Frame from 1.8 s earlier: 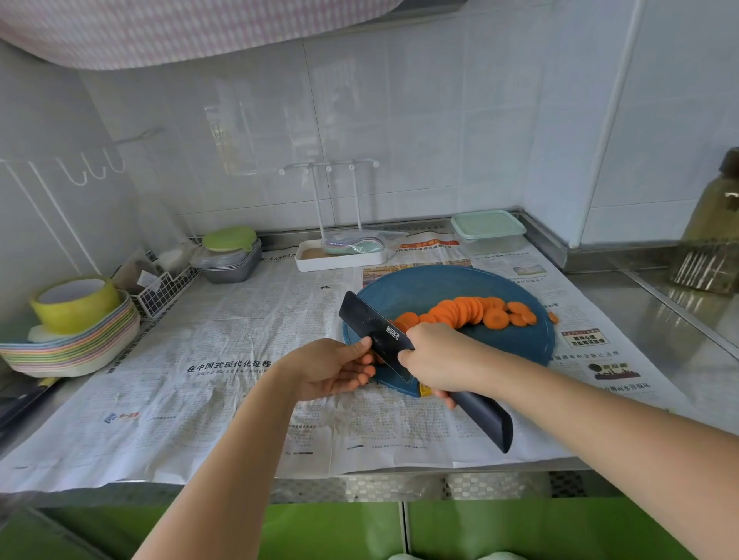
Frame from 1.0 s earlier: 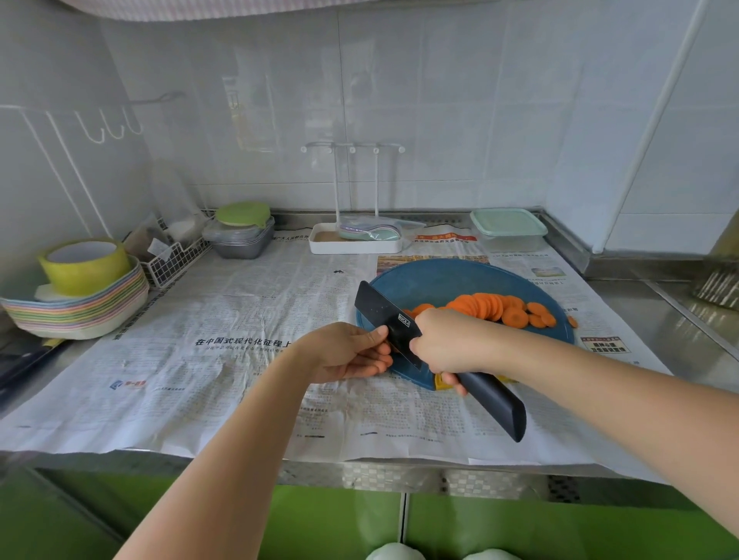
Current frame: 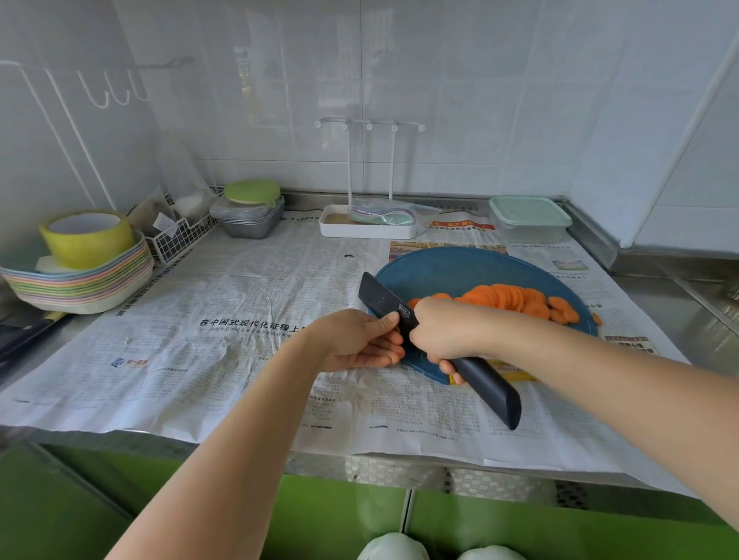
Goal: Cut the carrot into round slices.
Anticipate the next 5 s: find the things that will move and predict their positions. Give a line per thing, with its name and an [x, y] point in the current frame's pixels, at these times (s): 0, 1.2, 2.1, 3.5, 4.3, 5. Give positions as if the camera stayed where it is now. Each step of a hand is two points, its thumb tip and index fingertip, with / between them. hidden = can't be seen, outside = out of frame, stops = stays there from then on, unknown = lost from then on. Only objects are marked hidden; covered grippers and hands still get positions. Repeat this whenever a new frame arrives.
black kitchen knife: [427, 341] [466, 307] [453, 285] [469, 271] [493, 280] [506, 289]
carrot stem end: [400, 338] [401, 327] [412, 321] [393, 288] [395, 329] [402, 298]
left hand: [400, 314]/[400, 342] [399, 323]/[402, 345] [420, 320]/[428, 326] [403, 291]/[397, 306] [411, 313]/[402, 340] [404, 293]/[400, 298]
right hand: [424, 336]/[426, 348] [428, 327]/[460, 319] [411, 301]/[441, 283] [438, 300]/[461, 281] [462, 298]/[481, 272] [474, 292]/[504, 299]

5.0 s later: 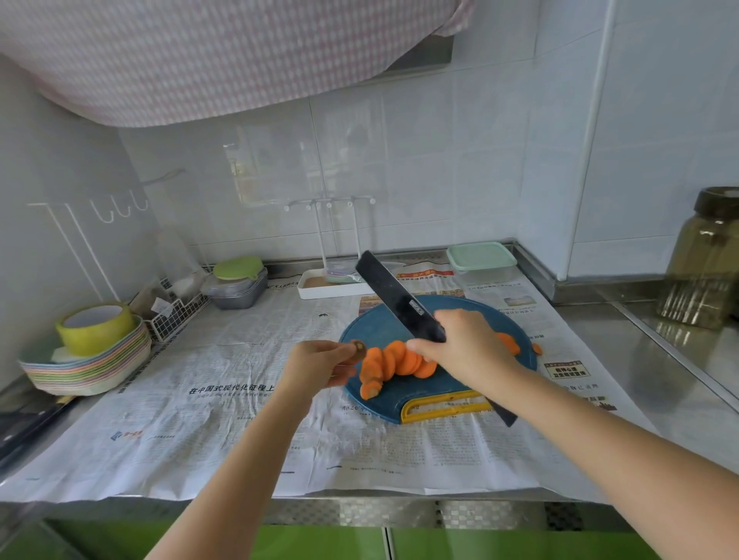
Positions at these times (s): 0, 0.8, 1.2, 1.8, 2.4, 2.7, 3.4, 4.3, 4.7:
black kitchen knife: [432, 334] [557, 302] [585, 304] [557, 312] [513, 319] [523, 328] [516, 329] [491, 315] [504, 310]
carrot stem end: [357, 350] [320, 376] stops
row of round carrot slices: [410, 360] [410, 360] [410, 360] [410, 360] [410, 360] [410, 360] [438, 340] [439, 333] [428, 337]
left hand: [354, 346]/[354, 351] [451, 319]/[457, 313] [541, 345]/[537, 335] [446, 319]/[442, 322] [377, 388]/[368, 385] [378, 384]/[358, 342] [423, 379]/[406, 322] [432, 357]/[418, 315] [371, 341]/[357, 336]
right hand: [405, 340]/[432, 343] [552, 304]/[547, 305] [577, 304]/[582, 312] [549, 310]/[547, 315] [505, 319]/[505, 325] [495, 327]/[511, 333] [460, 358]/[512, 300] [448, 345]/[474, 286] [469, 304]/[496, 281]

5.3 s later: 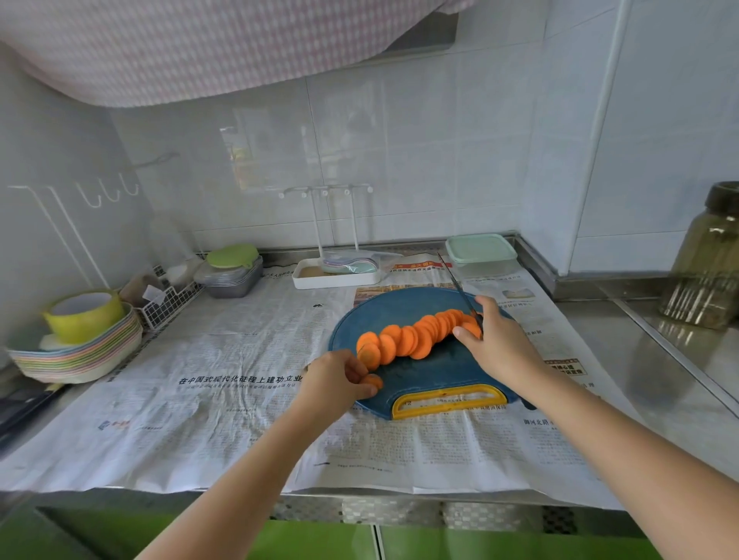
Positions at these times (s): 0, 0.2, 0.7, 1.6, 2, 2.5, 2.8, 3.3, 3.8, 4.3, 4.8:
black kitchen knife: [482, 323] [482, 324] [492, 324] [540, 321] [503, 330] [499, 333] [496, 336] [481, 332] [464, 314] stops
row of round carrot slices: [420, 333] [420, 333] [420, 333] [461, 327] [430, 329] stops
small stack of carrot slices: hidden hidden hidden hidden [370, 360] [363, 356] [375, 358] [376, 359] [386, 350] [393, 358] [372, 372]
left hand: [375, 387]/[362, 379] [369, 379]/[361, 370] [363, 356]/[368, 351] [466, 306]/[469, 307] [389, 375]/[393, 308] [370, 374]/[379, 329] [380, 368]/[388, 329] [379, 376]/[376, 350] [389, 345]/[381, 334] [412, 363]/[396, 330] [392, 362]/[366, 359]
right hand: [454, 325]/[477, 292] [455, 325]/[478, 292] [465, 323]/[487, 292] [513, 324]/[534, 292] [483, 335]/[499, 298] [479, 335]/[494, 295] [474, 338]/[488, 300] [461, 333]/[479, 298] [442, 311]/[457, 278] [445, 319]/[461, 282] [444, 321]/[455, 279]

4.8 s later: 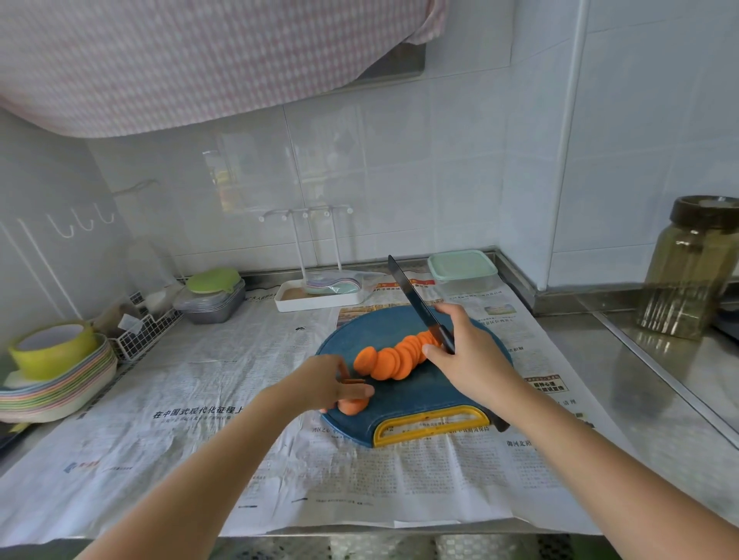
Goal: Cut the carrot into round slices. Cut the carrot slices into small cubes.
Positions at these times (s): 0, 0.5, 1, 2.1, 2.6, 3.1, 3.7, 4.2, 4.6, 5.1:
black kitchen knife: [445, 338] [446, 344] [442, 349] [441, 347] [439, 354] [427, 385] [414, 396] [404, 395] [391, 402] [388, 381]
row of round carrot slices: [403, 356] [405, 355] [403, 357] [400, 363] [406, 359] [406, 359] [412, 349] stops
left hand: [373, 386]/[347, 383] [384, 400]/[365, 367] [373, 379]/[362, 381] [349, 413]/[356, 389] [364, 420]/[374, 381] [351, 412]/[357, 385] [351, 414]/[347, 367] [350, 405]/[353, 388] [353, 402]/[355, 391] [356, 402]/[353, 394]
right hand: [423, 342]/[433, 299] [423, 346]/[434, 304] [419, 349]/[432, 307] [418, 351]/[430, 306] [416, 358]/[428, 312] [416, 388]/[414, 386] [402, 391]/[389, 374] [390, 386]/[379, 380] [377, 393]/[377, 398] [369, 359]/[391, 387]

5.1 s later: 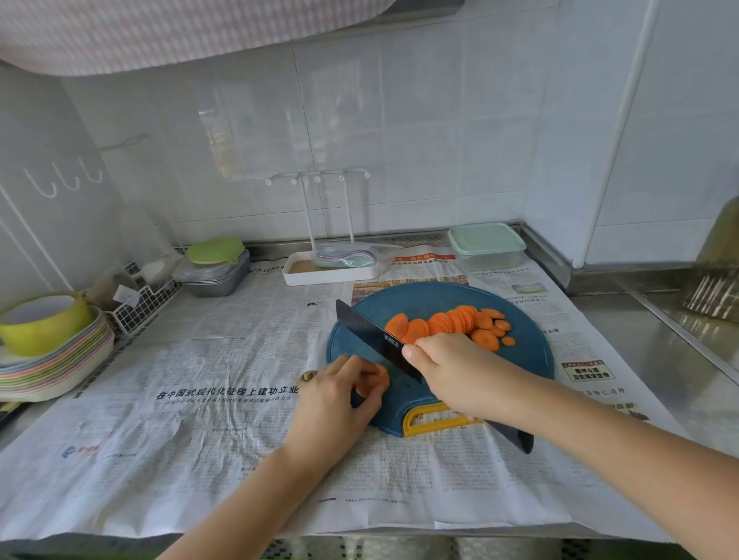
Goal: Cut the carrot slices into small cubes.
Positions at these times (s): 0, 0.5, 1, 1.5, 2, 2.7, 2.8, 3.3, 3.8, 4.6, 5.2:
black kitchen knife: [425, 367] [430, 374] [430, 374] [423, 391] [426, 385] [432, 368] [430, 366] [424, 368] [409, 380] stops
right hand: [402, 342]/[429, 374] [409, 350]/[420, 378] [409, 354]/[425, 380] [414, 374]/[430, 400] [415, 367]/[429, 393] [414, 354]/[437, 386] [414, 356]/[437, 385] [404, 355]/[428, 382] [397, 367]/[417, 397] stops

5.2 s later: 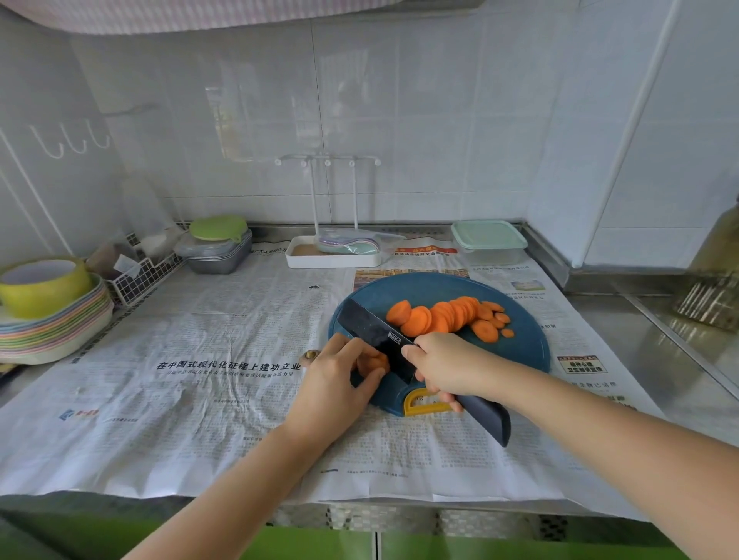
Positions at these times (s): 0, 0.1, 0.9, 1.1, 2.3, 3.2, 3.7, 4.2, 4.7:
black kitchen knife: [413, 363] [416, 357] [423, 349] [421, 346] [426, 352] [448, 351] [444, 350] [436, 357] [433, 356]
right hand: [403, 346]/[418, 375] [406, 341]/[419, 366] [405, 338]/[424, 364] [405, 336]/[424, 362] [408, 343]/[431, 367] [431, 339]/[450, 364] [425, 339]/[441, 363] [416, 347]/[439, 375] [414, 348]/[436, 376]

